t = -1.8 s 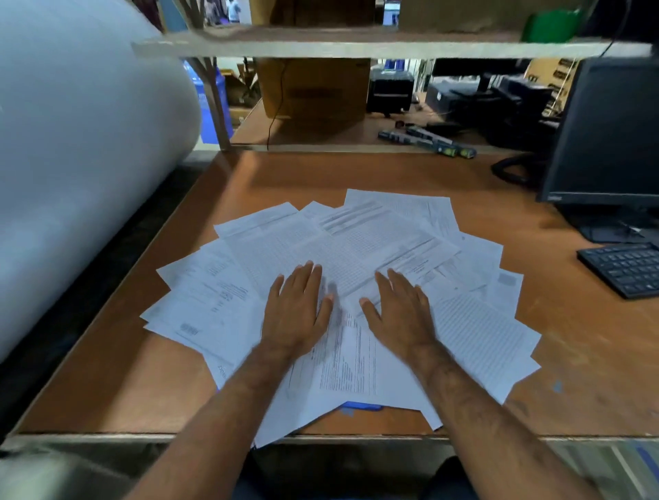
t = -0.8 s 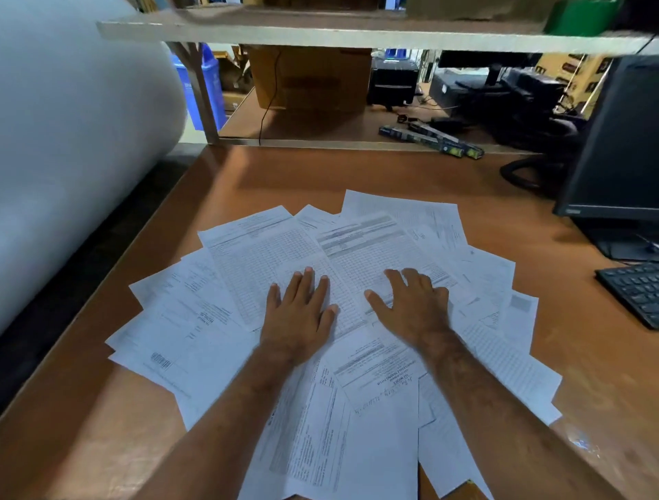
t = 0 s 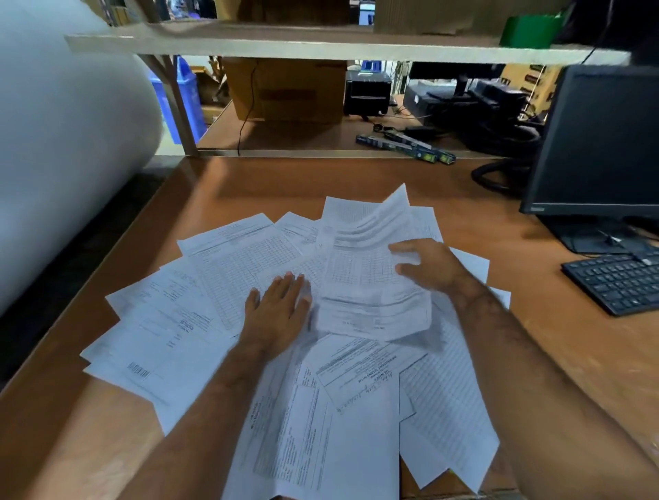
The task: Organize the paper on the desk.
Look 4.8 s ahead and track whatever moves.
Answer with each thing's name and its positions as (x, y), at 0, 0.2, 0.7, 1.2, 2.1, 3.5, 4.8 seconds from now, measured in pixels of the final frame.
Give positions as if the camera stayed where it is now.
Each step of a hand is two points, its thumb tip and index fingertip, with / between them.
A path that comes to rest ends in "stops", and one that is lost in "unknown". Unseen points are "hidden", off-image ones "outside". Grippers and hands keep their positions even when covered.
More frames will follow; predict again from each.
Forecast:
stack of printed forms: (371, 270) (373, 272) (329, 290) (292, 279) (283, 279) (253, 262) (245, 281)
printed text sheet: hidden hidden hidden (363, 365) (363, 365) (386, 256) hidden
left hand: (304, 296)/(299, 274) (277, 244)/(273, 228) (291, 296)/(300, 243) (258, 288)/(267, 261) (246, 285)/(256, 255) (213, 268)/(218, 240) (218, 283)/(230, 262)
right hand: (396, 269)/(392, 250) (397, 264)/(392, 227) (354, 289)/(352, 241) (366, 285)/(368, 254) (356, 318)/(369, 284) (397, 266)/(408, 225) (386, 313)/(354, 287)

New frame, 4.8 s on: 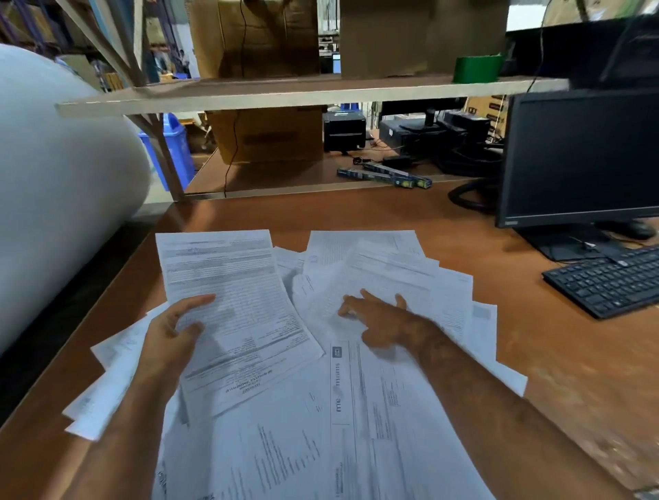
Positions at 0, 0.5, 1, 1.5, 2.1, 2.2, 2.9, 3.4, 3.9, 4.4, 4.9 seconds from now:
stack of printed forms: (235, 320) (216, 310) (232, 305) (249, 306) (267, 324) (270, 345) (294, 327) (237, 300) (242, 323) (260, 340) (263, 341)
sheet with printed table: (335, 304) (322, 297) (344, 292) (367, 266) (339, 253) (327, 280) (297, 316) (237, 301) (241, 324) (260, 340) (263, 341)
form with square logo: (396, 423) (396, 423) (396, 423) (396, 423) (396, 423) (396, 423) (396, 423) (396, 423) (373, 355) (381, 331) (369, 328)
left hand: (206, 323)/(216, 300) (190, 322)/(199, 294) (205, 314)/(215, 291) (221, 312)/(228, 288) (229, 318)/(250, 290) (235, 318)/(251, 282) (259, 313)/(242, 261) (210, 311)/(216, 283) (209, 330)/(214, 306) (223, 338)/(236, 317) (229, 340)/(238, 318)
right hand: (376, 338)/(342, 314) (342, 319)/(315, 292) (355, 300)/(378, 263) (386, 256)/(381, 231) (382, 250)/(375, 222) (363, 272)/(352, 244) (319, 318)/(317, 279) (319, 334)/(338, 294) (363, 321)/(397, 290) (380, 325)/(410, 285) (394, 311)/(385, 267)

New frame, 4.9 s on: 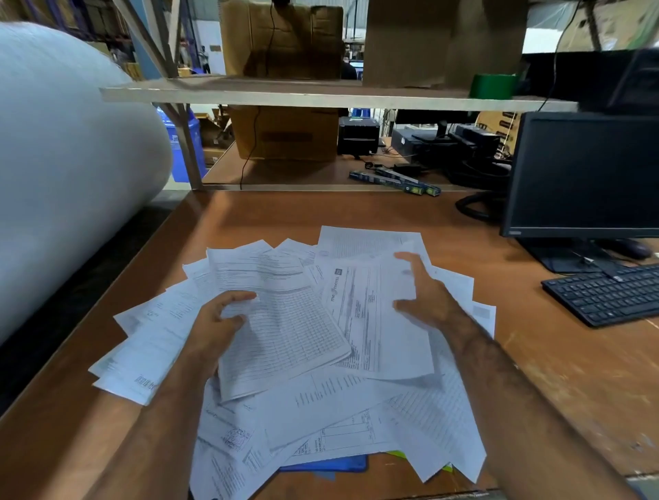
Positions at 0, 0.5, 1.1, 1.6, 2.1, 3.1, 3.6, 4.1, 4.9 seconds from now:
stack of printed forms: (276, 322) (276, 344) (308, 336) (313, 326) (323, 322) (242, 289) (246, 293) (266, 294) (312, 313)
sheet with printed table: (276, 322) (276, 344) hidden hidden hidden hidden hidden hidden hidden
form with square logo: (376, 318) (352, 279) (310, 336) (312, 323) (323, 322) (241, 290) (246, 292) (266, 294) hidden
sheet with QR code and barcode: (319, 402) (319, 402) (319, 402) (319, 402) (319, 402) (340, 366) (354, 329) (381, 272) (311, 302)
left hand: (244, 318)/(255, 299) (257, 316)/(263, 278) (280, 313)/(281, 275) (280, 316)/(290, 285) (285, 310)/(282, 264) (217, 301)/(217, 258) (217, 299)/(218, 258) (239, 303)/(242, 267) (271, 292)/(267, 256)
right hand: (400, 303)/(395, 261) (373, 276)/(376, 244) (329, 330)/(337, 286) (346, 286)/(348, 240) (356, 280)/(345, 259) (356, 338)/(376, 300) (348, 307)/(358, 270) (426, 273)/(411, 256) (348, 306)/(348, 275)

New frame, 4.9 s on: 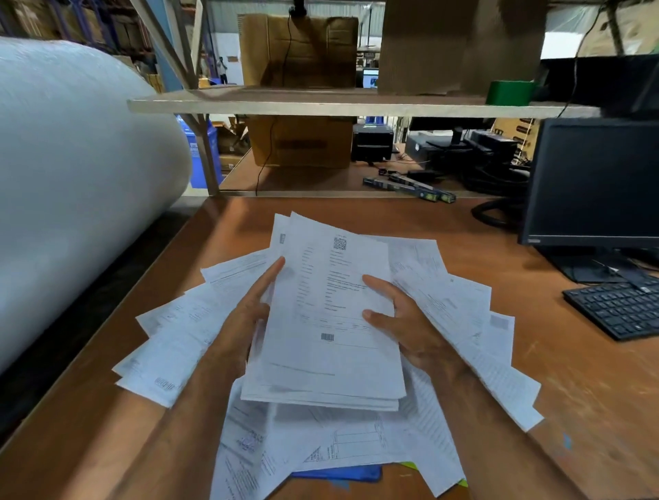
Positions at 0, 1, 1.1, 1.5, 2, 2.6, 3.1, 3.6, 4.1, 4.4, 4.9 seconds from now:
stack of printed forms: (327, 320) (287, 322) (287, 322) (284, 321) (290, 315) (308, 320) (332, 325) (323, 323) (290, 314) stops
sheet with QR code and barcode: (329, 309) (290, 316) (288, 315) (286, 317) (291, 311) (308, 308) hidden hidden hidden hidden hidden
table sheet with round stamp: hidden (381, 322) (383, 324) (394, 329) (398, 327) (394, 283) (340, 310) (324, 320) (290, 310) stops
invoice with corner QR code: hidden hidden hidden hidden hidden hidden (417, 289) (417, 289) (400, 308) (382, 310) (391, 311)
left hand: (287, 298)/(284, 263) (260, 312)/(266, 292) (258, 314)/(265, 295) (255, 316)/(262, 295) (261, 307)/(267, 286) (290, 304)/(293, 279) (287, 284)/(285, 257) (291, 320)/(299, 279) (259, 322)/(264, 290) stops
right hand: (363, 313)/(363, 282) (356, 317)/(388, 293) (363, 324)/(396, 300) (392, 329)/(386, 302) (419, 316)/(421, 293) (407, 272)/(409, 246) (361, 315)/(364, 281) (347, 316)/(346, 285) (372, 317)/(392, 300) (397, 318)/(401, 300) (398, 302)/(399, 279)

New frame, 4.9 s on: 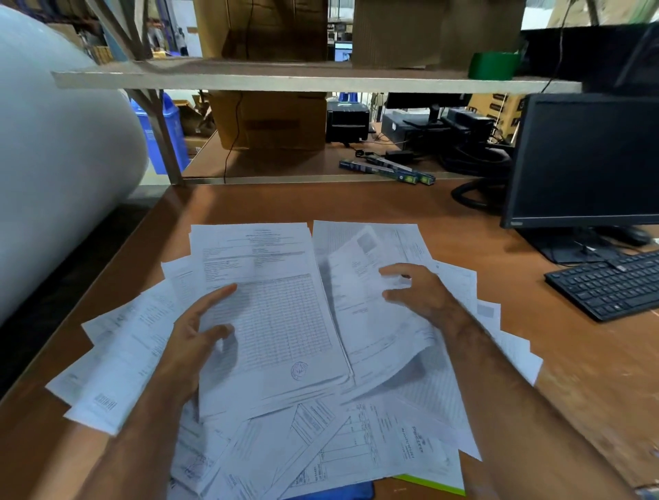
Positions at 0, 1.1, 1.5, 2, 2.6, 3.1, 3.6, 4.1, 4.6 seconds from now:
stack of printed forms: (268, 314) (311, 316) (318, 325) (293, 325) (284, 327) (289, 326) (290, 325) (285, 321) (284, 318)
invoice with corner QR code: (376, 309) (333, 310) (320, 322) (296, 325) (297, 325) (296, 329) (292, 333) (285, 330) (285, 324)
sheet with printed grid: hidden (482, 360) (482, 360) (426, 361) (415, 348) (447, 323) (430, 333) (431, 295) (430, 233)
invoice with barcode: hidden hidden hidden hidden hidden hidden hidden (432, 367) (412, 348)
left hand: (234, 327)/(235, 290) (271, 304)/(265, 262) (287, 303)/(281, 270) (258, 328)/(266, 302) (254, 328)/(261, 304) (258, 328)/(266, 301) (257, 321)/(264, 296) (254, 316)/(262, 296) (255, 310)/(258, 284)
right hand: (382, 296)/(382, 271) (368, 284)/(362, 270) (341, 304)/(336, 284) (397, 357)/(394, 302) (422, 341)/(434, 286) (450, 284)/(440, 269) (467, 299)/(445, 284) (465, 284)/(454, 264) (469, 227)/(457, 207)

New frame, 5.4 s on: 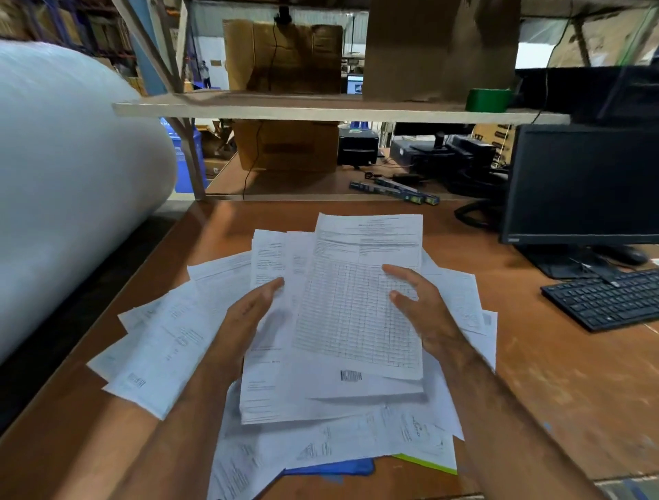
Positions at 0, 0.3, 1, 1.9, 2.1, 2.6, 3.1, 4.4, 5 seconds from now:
stack of printed forms: (293, 340) (318, 342) (308, 337) (320, 295) (322, 261) (313, 278) (279, 294) (299, 301) (314, 308)
sheet with printed grid: (362, 299) (346, 301) (440, 241) (323, 291) (323, 259) (317, 276) (286, 284) (306, 295) (311, 306)
invoice with barcode: (335, 376) (324, 368) (311, 329) hidden hidden hidden hidden hidden hidden
lightly printed sheet: (453, 299) (453, 299) (453, 299) (453, 299) (453, 299) (453, 299) (453, 299) (412, 311) (381, 307)
left hand: (277, 287)/(283, 283) (292, 297)/(274, 264) (266, 326)/(283, 294) (291, 280)/(248, 225) (292, 259)/(255, 206) (284, 293)/(292, 268) (259, 304)/(259, 281) (271, 307)/(277, 280) (290, 316)/(293, 277)
right hand: (391, 294)/(383, 269) (377, 298)/(371, 273) (434, 266)/(438, 253) (353, 292)/(362, 270) (357, 261)/(364, 242) (347, 297)/(355, 272) (352, 280)/(362, 266) (443, 317)/(439, 294) (370, 296)/(369, 275)

